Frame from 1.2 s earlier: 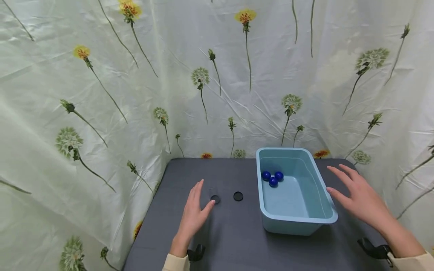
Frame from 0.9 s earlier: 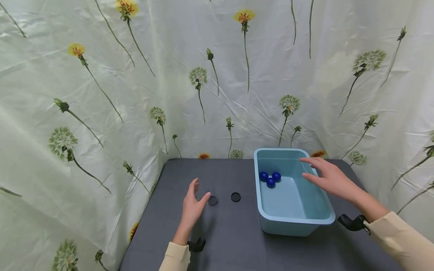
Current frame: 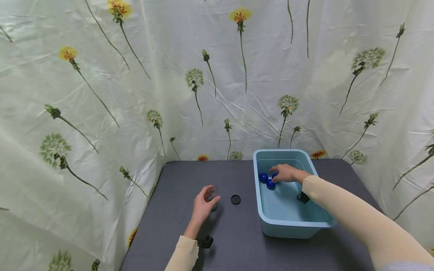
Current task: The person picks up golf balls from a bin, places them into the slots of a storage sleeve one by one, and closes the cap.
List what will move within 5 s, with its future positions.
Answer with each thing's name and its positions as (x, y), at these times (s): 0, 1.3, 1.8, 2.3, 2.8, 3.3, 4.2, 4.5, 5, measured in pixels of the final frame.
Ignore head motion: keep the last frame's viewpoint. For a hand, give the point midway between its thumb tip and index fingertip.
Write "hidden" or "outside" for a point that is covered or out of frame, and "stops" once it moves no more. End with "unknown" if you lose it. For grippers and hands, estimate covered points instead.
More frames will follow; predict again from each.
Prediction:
blue golf ball: (271, 184) (272, 191) (272, 194) (270, 195) (267, 189) (270, 184) (253, 188) (248, 190) (247, 192)
clear plastic storage sleeve: (212, 202) (213, 199) (214, 199) (215, 200) (216, 200) (219, 200) (230, 197) stops
left hand: (215, 193) (220, 196) (221, 196) (222, 197) (222, 197) (225, 197) (233, 197) (236, 198) (237, 200)
right hand: (270, 178) (270, 195) (270, 197) (268, 200) (264, 192) (267, 186) (250, 188) (246, 191) (243, 194)

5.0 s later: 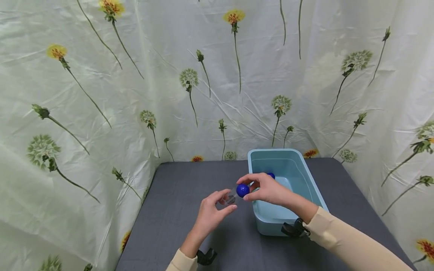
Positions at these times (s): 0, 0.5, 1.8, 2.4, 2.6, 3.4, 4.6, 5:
blue golf ball: (243, 190) (219, 205) (216, 206) stops
blue golf ball: (271, 176) (271, 176) (271, 176) (270, 177) (270, 178) (271, 186) stops
right hand: (239, 193) (241, 191) (264, 174) (268, 178) (269, 179) (269, 188) stops

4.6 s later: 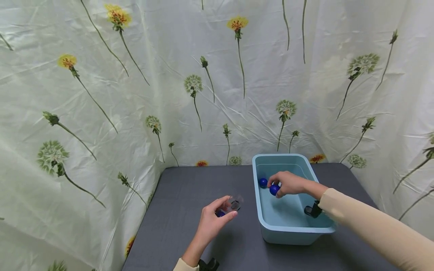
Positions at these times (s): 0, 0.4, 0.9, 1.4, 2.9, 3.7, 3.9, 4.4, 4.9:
blue golf ball: (275, 190) (277, 189) (271, 194) (258, 199) (232, 213) stops
blue golf ball: (263, 183) (263, 183) (263, 183) (263, 183) (263, 183) (263, 183) (263, 183) (263, 182) (268, 191)
right hand: (271, 194) (272, 193) (266, 196) (253, 201) (249, 199) (264, 176) (265, 180) (263, 184) (266, 194)

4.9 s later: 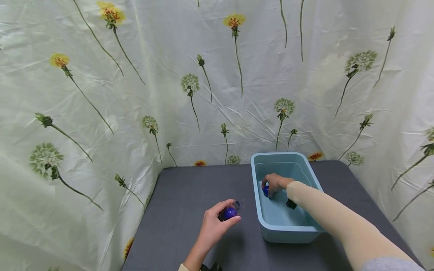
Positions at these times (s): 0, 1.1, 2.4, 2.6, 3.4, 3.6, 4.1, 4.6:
blue golf ball: (222, 215) (223, 214) (225, 215) (225, 216) (220, 219) (214, 220) hidden hidden
blue golf ball: (231, 213) (232, 212) (233, 212) (232, 213) (226, 215) (220, 217) (200, 217) (200, 221)
blue golf ball: (267, 190) (267, 187) (260, 195) (256, 200) (233, 211) (226, 212) (203, 211) (204, 216)
clear plastic storage sleeve: (232, 211) (233, 210) (235, 211) (234, 212) (227, 214) (221, 215) (201, 214) (201, 219)
left hand: (236, 210) (236, 209) (239, 209) (239, 210) (232, 212) (226, 213) (204, 212) (203, 217)
right hand: (265, 193) (263, 190) (255, 197) (250, 200) (240, 203) (235, 203) (220, 209) (230, 207)

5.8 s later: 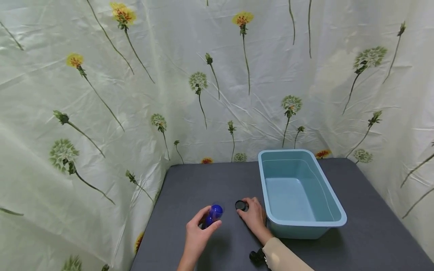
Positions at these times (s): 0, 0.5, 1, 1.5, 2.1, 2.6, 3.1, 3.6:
blue golf ball: (211, 218) (213, 217) (216, 214) (219, 215) (224, 217) (227, 218) (229, 220) (227, 214)
blue golf ball: (216, 212) (219, 211) (222, 209) (225, 209) (230, 212) (233, 213) (235, 215) (231, 209)
clear plastic storage sleeve: (212, 217) (215, 215) (218, 213) (221, 213) (226, 216) (229, 216) (230, 219) (228, 212)
left hand: (215, 214) (217, 213) (220, 211) (222, 212) (229, 215) (233, 215) (234, 218) (232, 210)
right hand: (238, 207) (235, 207) (233, 209) (231, 205) (229, 210) (232, 210) (234, 214) (242, 207)

